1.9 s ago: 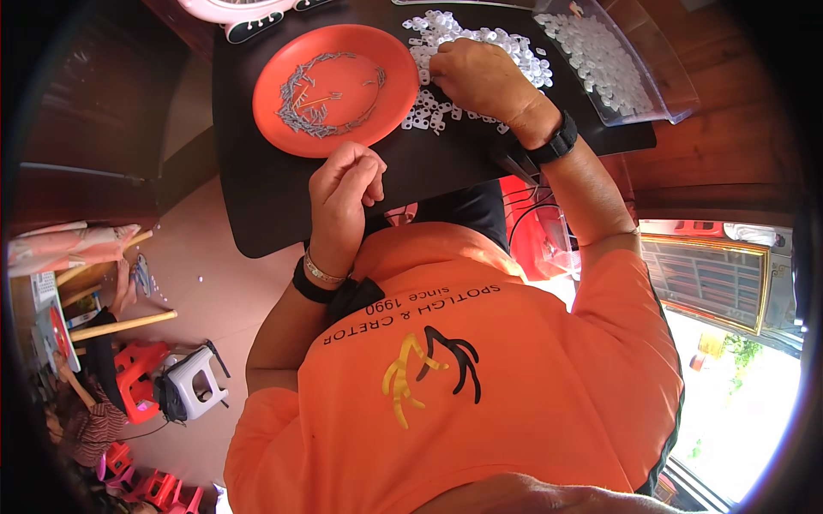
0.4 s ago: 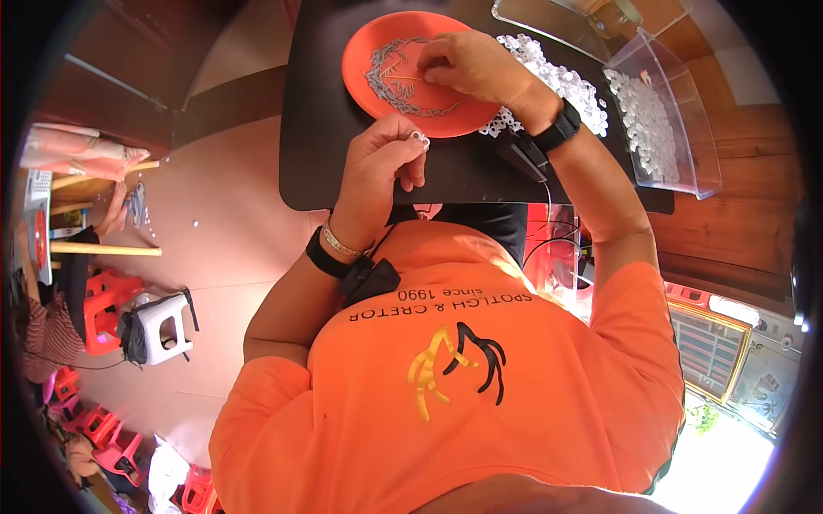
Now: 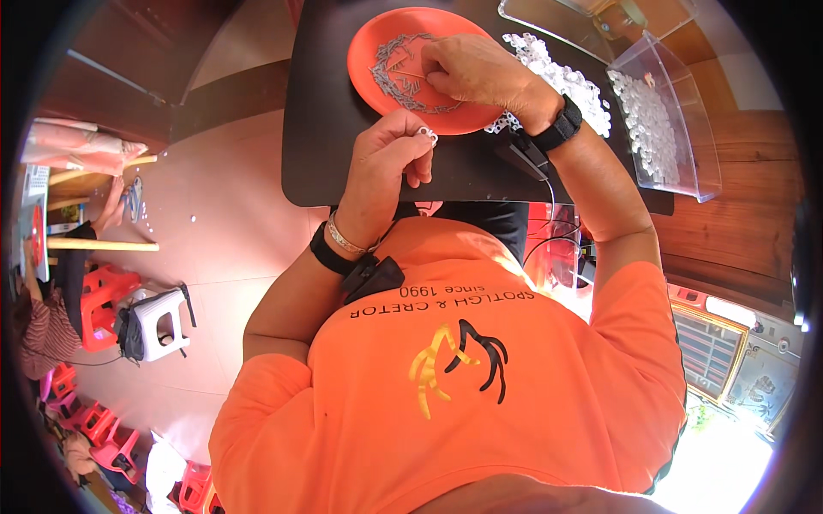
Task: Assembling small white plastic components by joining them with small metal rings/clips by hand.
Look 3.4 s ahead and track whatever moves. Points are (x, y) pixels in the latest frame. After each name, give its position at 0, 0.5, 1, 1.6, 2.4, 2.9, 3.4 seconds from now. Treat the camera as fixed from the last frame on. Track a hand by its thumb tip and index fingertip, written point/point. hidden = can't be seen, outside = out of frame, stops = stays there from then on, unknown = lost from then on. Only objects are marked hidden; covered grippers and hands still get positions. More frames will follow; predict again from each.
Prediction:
thin metal pin: hidden hidden hidden (430, 112) (436, 122) (439, 128) hidden
right hand: (437, 76)/(441, 71) (435, 76)/(429, 71) (449, 70)/(439, 60) (441, 110)/(439, 122) (435, 125)/(435, 133) (545, 81)/(543, 74) (515, 98)/(515, 87)

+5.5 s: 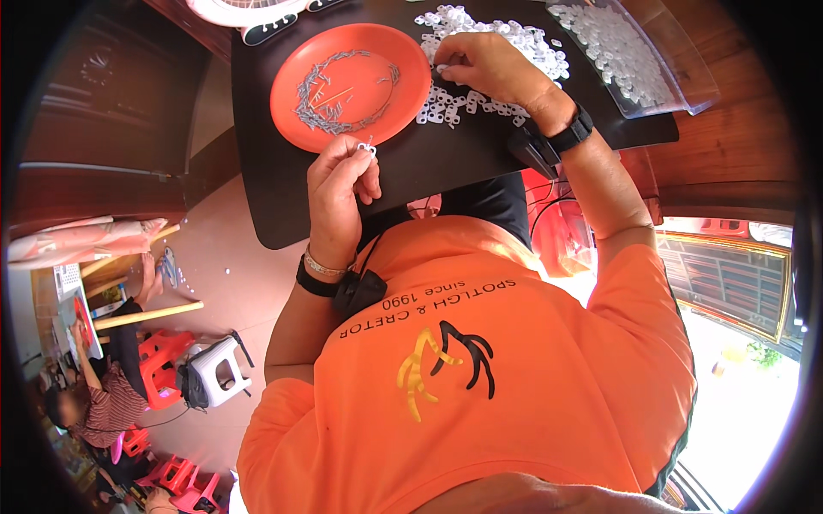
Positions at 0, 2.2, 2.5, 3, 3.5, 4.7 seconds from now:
small white plastic piece: (441, 68) (392, 128) (391, 132) (396, 127) (395, 133) (388, 139)
right hand: (445, 73)/(441, 61) (402, 124)/(388, 120) (400, 128)/(386, 123) (403, 122)/(393, 120) (404, 129)/(391, 124) (390, 161)/(384, 131)

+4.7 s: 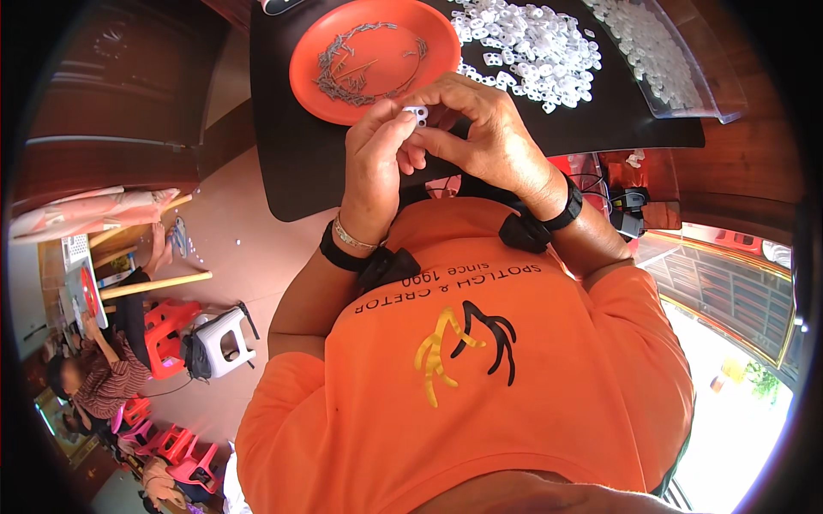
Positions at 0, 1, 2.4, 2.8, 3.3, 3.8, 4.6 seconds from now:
small white plastic piece: (418, 122) (420, 123) (434, 102) hidden hidden hidden hidden
small white plastic piece: (415, 113) (420, 119) (434, 100) hidden hidden hidden hidden
right hand: (417, 136)/(412, 105) (417, 134)/(416, 116) (441, 113)/(439, 85) unknown

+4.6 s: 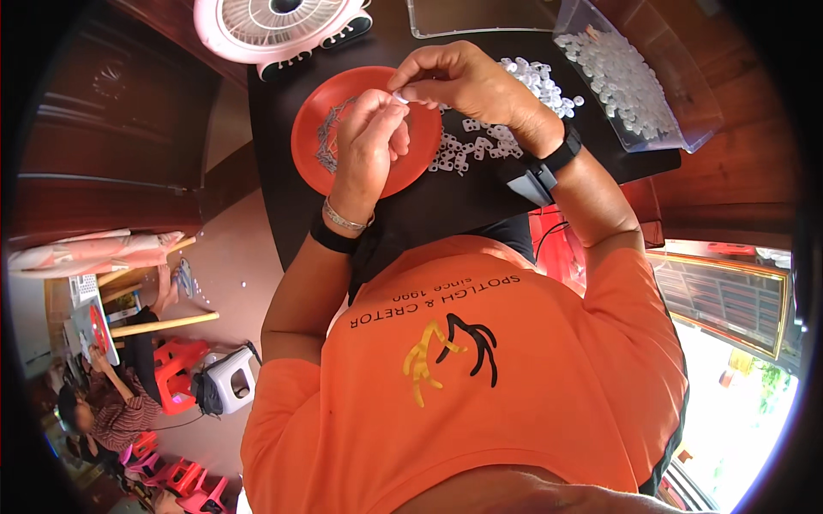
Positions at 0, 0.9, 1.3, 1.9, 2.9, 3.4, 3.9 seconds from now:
small white plastic piece: (400, 98) (340, 95) (346, 98) (369, 104) (386, 109) stops
left hand: (394, 104)/(407, 115) (333, 99)/(347, 105) (339, 101)/(353, 108) (362, 105)/(374, 115) (383, 110)/(393, 124) (380, 112)/(389, 125) (386, 113)/(392, 127)
right hand: (408, 96)/(397, 92) (399, 126)/(393, 122) (400, 112)/(397, 108) (389, 86)/(388, 97) (388, 86)/(393, 95) (386, 91)/(389, 100) (384, 94)/(388, 103)

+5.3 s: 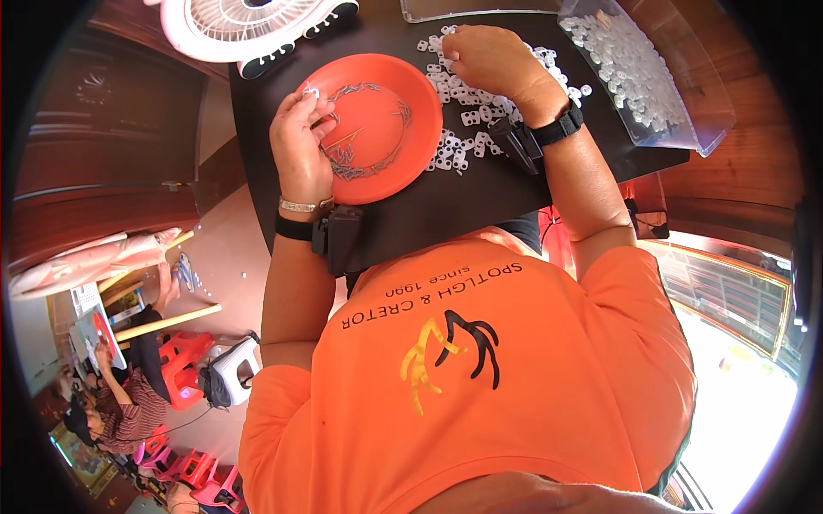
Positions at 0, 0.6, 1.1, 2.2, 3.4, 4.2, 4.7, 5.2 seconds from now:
small white plastic piece: (310, 91) (310, 90) (371, 99) (357, 96) (383, 113) (385, 115) (377, 105) (378, 119)
thin metal pin: hidden hidden (372, 89) (356, 86) (386, 106) hidden hidden hidden
small white plastic piece: hidden hidden (393, 82) (383, 97) (388, 95) (390, 107) (375, 98) (378, 116)
left hand: (307, 95)/(314, 92) (307, 92)/(314, 88) (362, 100)/(376, 110) (348, 100)/(364, 108) (380, 113)/(382, 133) (386, 115)/(386, 135) (374, 109)/(384, 125) (367, 107)/(386, 119)
right hand: (456, 53)/(458, 55) (462, 73)/(456, 72) (403, 82)/(393, 75) (390, 102)/(386, 97) (394, 99)/(402, 110) (398, 115)/(401, 118) (388, 104)/(381, 96) (384, 117)/(377, 100)

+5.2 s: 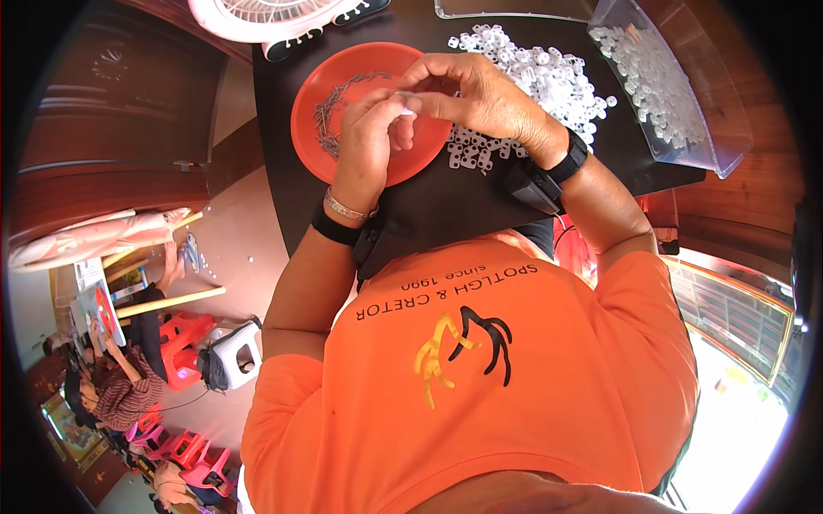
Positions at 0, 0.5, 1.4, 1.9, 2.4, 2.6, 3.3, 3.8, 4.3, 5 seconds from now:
small white plastic piece: (406, 112) (408, 104) (410, 80) hidden hidden hidden hidden hidden hidden hidden
small white plastic piece: (406, 108) (408, 101) (411, 78) hidden hidden hidden hidden hidden hidden hidden
left hand: (396, 98)/(414, 112) (389, 96)/(413, 107) (374, 92)/(393, 104) (377, 89)/(393, 105) (382, 88)/(397, 104) (385, 86)/(401, 103) (384, 84)/(402, 102) (385, 83)/(399, 97) (379, 79)/(392, 94) (363, 78)/(374, 92)
right hand: (413, 110)/(406, 92) (411, 117)/(404, 94) (410, 96)/(412, 72) unknown

